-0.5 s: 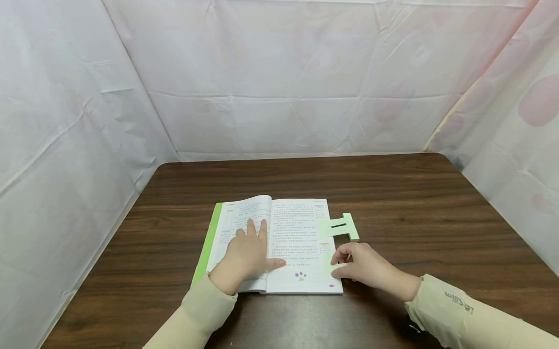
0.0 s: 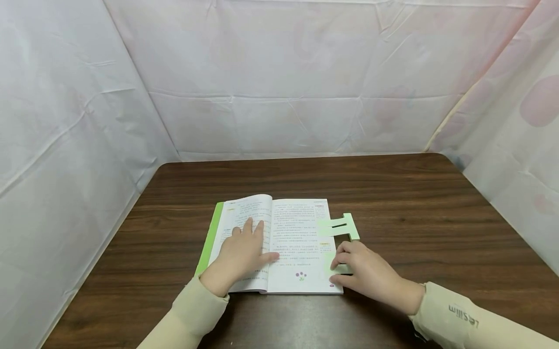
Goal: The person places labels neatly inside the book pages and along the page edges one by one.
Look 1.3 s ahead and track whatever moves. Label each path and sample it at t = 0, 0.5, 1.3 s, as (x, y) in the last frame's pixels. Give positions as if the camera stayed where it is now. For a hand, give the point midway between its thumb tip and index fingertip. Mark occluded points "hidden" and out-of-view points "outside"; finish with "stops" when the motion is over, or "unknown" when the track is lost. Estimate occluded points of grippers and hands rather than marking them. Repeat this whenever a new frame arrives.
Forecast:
right hand: (332, 280) (329, 291) (329, 291)

